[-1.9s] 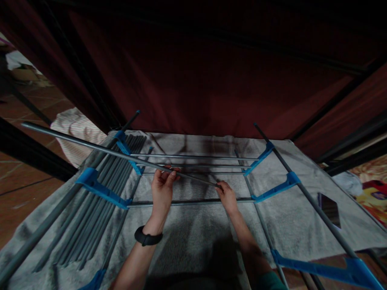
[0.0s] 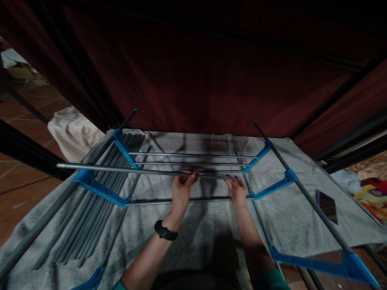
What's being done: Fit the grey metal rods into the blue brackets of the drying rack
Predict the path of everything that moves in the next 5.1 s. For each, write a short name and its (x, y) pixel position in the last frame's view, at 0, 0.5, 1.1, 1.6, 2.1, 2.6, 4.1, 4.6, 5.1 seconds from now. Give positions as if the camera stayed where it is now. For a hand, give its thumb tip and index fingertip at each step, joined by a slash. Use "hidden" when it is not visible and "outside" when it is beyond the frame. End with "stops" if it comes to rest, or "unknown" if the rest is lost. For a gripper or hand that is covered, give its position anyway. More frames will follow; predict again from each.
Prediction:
grey metal rod: (157, 172) (179, 175) (189, 179) (194, 178) (194, 182) (196, 182) (200, 181) (194, 180) (195, 181)
left hand: (196, 175)/(191, 174) (208, 177)/(204, 177) (183, 178)/(182, 183) (190, 183)/(191, 186) (182, 188)/(189, 182) (183, 188)/(189, 184) (180, 188)/(187, 183) (175, 188)/(181, 181) (176, 186)/(179, 182)

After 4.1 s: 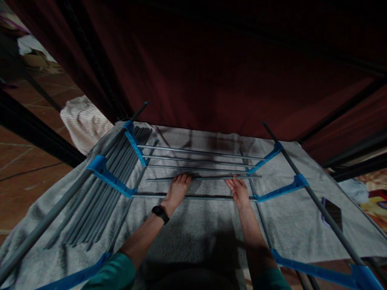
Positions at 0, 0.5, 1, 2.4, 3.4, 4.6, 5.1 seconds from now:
left hand: (185, 184)/(191, 179) (180, 183)/(186, 177) (181, 181)/(184, 178) (181, 182)/(185, 178) (181, 181)/(183, 176) stops
right hand: (233, 178)/(237, 182) (238, 177)/(239, 180) (243, 176)/(241, 179) (239, 177)/(241, 181) (243, 178)/(244, 180) (238, 178)/(241, 181) (240, 178)/(243, 181)

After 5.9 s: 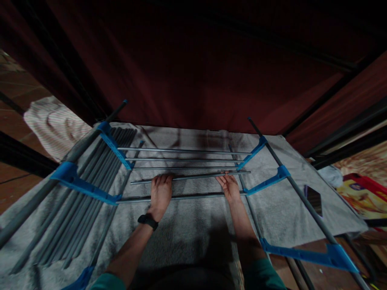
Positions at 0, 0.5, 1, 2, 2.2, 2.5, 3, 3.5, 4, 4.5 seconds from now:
grey metal rod: (192, 177) (191, 177) (190, 177) (189, 178) (189, 179) (189, 179) (189, 179) (186, 178) (184, 177) (183, 177)
left hand: (168, 183)/(173, 177) (169, 184)/(174, 177) (169, 184)/(174, 177) (173, 186)/(182, 180) (174, 186)/(181, 180) (174, 185)/(181, 181) (174, 186)/(181, 180) (171, 184)/(177, 178) stops

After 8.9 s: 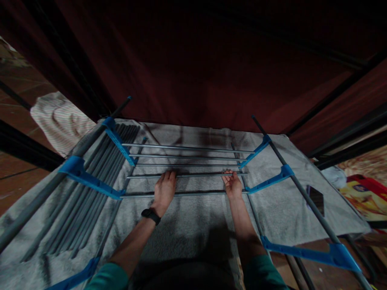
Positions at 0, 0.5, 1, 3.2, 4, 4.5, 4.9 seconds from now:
grey metal rod: (187, 175) (187, 176) (187, 175) (189, 171) (188, 170) (195, 172) (185, 173)
left hand: (175, 179)/(175, 175) (174, 179)/(174, 176) (175, 179)/(175, 175) (142, 171)/(131, 168) (170, 169)/(165, 170) (177, 171)/(173, 174) (159, 171)/(154, 180)

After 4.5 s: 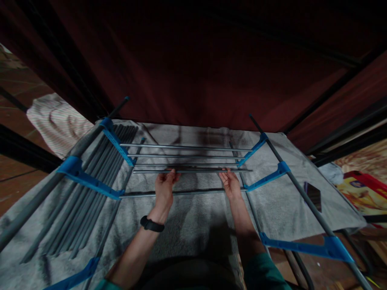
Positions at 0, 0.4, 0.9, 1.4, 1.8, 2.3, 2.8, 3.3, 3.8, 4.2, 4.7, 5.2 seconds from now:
grey metal rod: (193, 171) (184, 172) (184, 172) (184, 172) (182, 174) (197, 169) (201, 168) (202, 168) (208, 166) stops
left hand: (175, 170)/(171, 173) (158, 170)/(153, 179) (159, 170)/(154, 178) (172, 178)/(173, 173) (167, 179)/(173, 172) (165, 177)/(168, 170) (166, 178)/(169, 171) (167, 178)/(169, 172) (154, 178)/(155, 173) (147, 177)/(147, 172) (147, 177)/(145, 171) (141, 177)/(136, 173)
right hand: (227, 171)/(229, 172) (228, 170)/(228, 171) (232, 171)/(231, 171) (232, 171)/(231, 172) (233, 168)/(232, 169) (247, 159)/(245, 158) (242, 159)/(241, 158) (226, 163)/(227, 162) (232, 161)/(233, 160) (233, 161)/(233, 159) (227, 162)/(228, 160) (223, 163)/(224, 161)

